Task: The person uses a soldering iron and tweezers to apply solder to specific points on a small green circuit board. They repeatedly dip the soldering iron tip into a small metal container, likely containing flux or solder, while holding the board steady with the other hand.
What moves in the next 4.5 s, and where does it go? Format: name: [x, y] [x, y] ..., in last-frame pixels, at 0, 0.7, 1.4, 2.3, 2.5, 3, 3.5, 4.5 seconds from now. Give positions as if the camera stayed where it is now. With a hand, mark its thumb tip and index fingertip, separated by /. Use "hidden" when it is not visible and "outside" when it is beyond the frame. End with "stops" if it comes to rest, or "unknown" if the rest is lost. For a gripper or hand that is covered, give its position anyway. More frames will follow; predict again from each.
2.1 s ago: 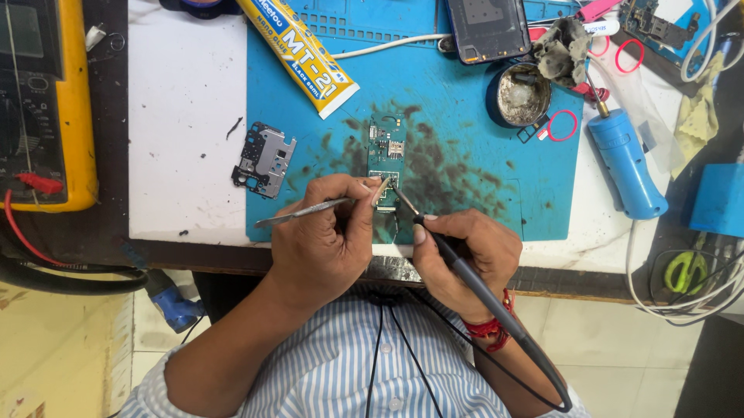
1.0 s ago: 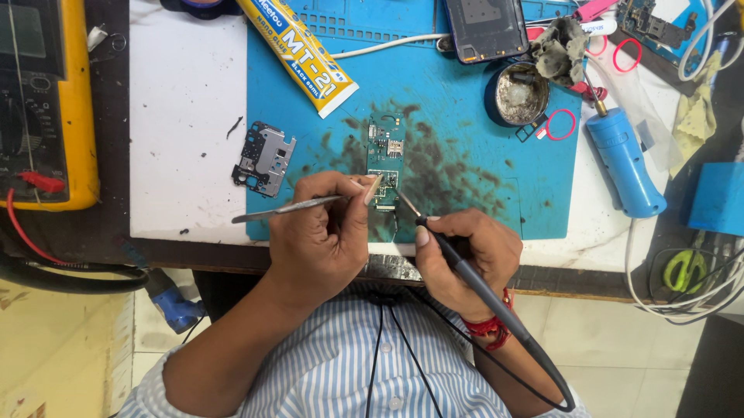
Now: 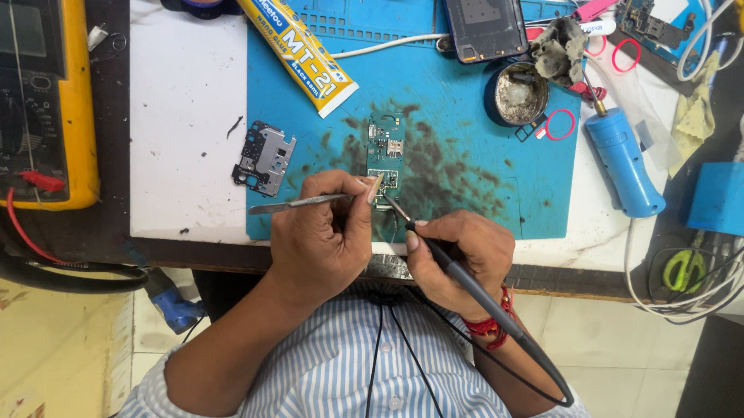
grey-handled soldering iron: [466, 280] [451, 278] [468, 285] [456, 281] [455, 281] [454, 281] [458, 279] [469, 267]
thin metal tweezers: [309, 201] [266, 152] [262, 143] [306, 225] stops
small green circuit board: [385, 163] [393, 164] [415, 171] [407, 164] stops
left hand: [369, 192]/[356, 186] [343, 174]/[329, 165] [345, 169]/[350, 148] [359, 197]/[355, 184] stops
right hand: [413, 234]/[424, 226] [416, 219]/[421, 202] [430, 248]/[460, 205] [405, 229]/[421, 220] [404, 228]/[420, 219] [403, 227]/[421, 220] [408, 224]/[424, 217] [438, 201]/[433, 187]

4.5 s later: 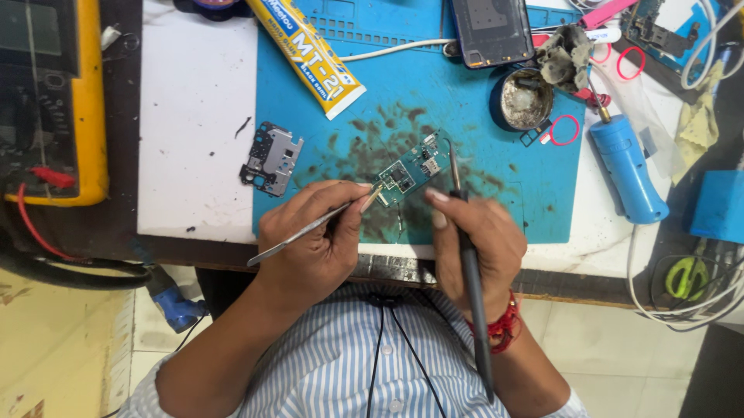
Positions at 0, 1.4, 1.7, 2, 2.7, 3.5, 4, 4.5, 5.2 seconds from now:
grey-handled soldering iron: [471, 269] [479, 277] [473, 273] [473, 271] [474, 271] [508, 271] [510, 231] [528, 207] [532, 213]
thin metal tweezers: [310, 226] [330, 236] [327, 236] [326, 237] [326, 237] [330, 235] [325, 215] [465, 119] [410, 175]
small green circuit board: [410, 168] [399, 189] [400, 184] [400, 185] [400, 186] [406, 188] [412, 190] stops
round metal flux tin: [522, 99] [522, 99] [522, 99] [522, 99] [522, 99] [522, 99] [492, 130] [499, 128] [494, 124]
left hand: [364, 199]/[361, 186] [378, 205]/[378, 194] [379, 205]/[377, 195] [380, 204]/[377, 194] [381, 205]/[376, 195] [381, 205]/[380, 194] [393, 196]/[393, 183] [500, 127]/[494, 120] [456, 163]/[471, 146]
right hand: [441, 204]/[436, 189] [430, 220]/[444, 220] [427, 218]/[441, 217] [428, 217]/[443, 216] [428, 217]/[442, 217] [472, 211]/[480, 190] [492, 169]/[530, 145] [504, 165]/[547, 130] [507, 161]/[549, 133]

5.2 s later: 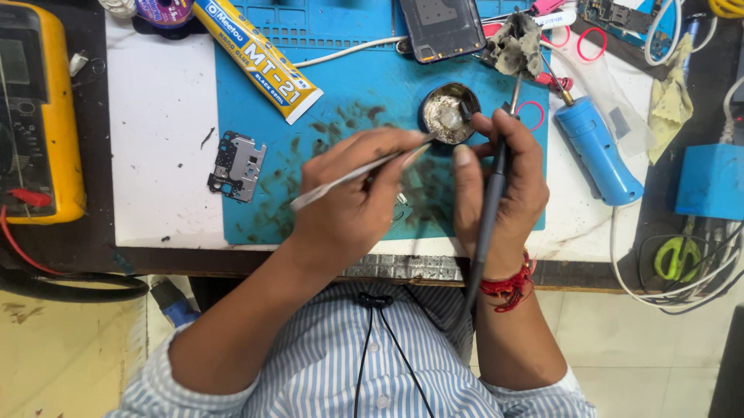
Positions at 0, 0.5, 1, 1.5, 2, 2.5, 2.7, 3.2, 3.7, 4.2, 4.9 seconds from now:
grey-handled soldering iron: [493, 200] [471, 249] [450, 261] stops
thin metal tweezers: [358, 171] [274, 226] [290, 233] stops
small green circuit board: [401, 206] [401, 206] [361, 185] stops
left hand: [403, 155]/[413, 137] [336, 197]/[339, 183] stops
right hand: [464, 151]/[501, 118] [426, 206]/[439, 191] [405, 212]/[418, 211] [399, 213]/[412, 211] stops

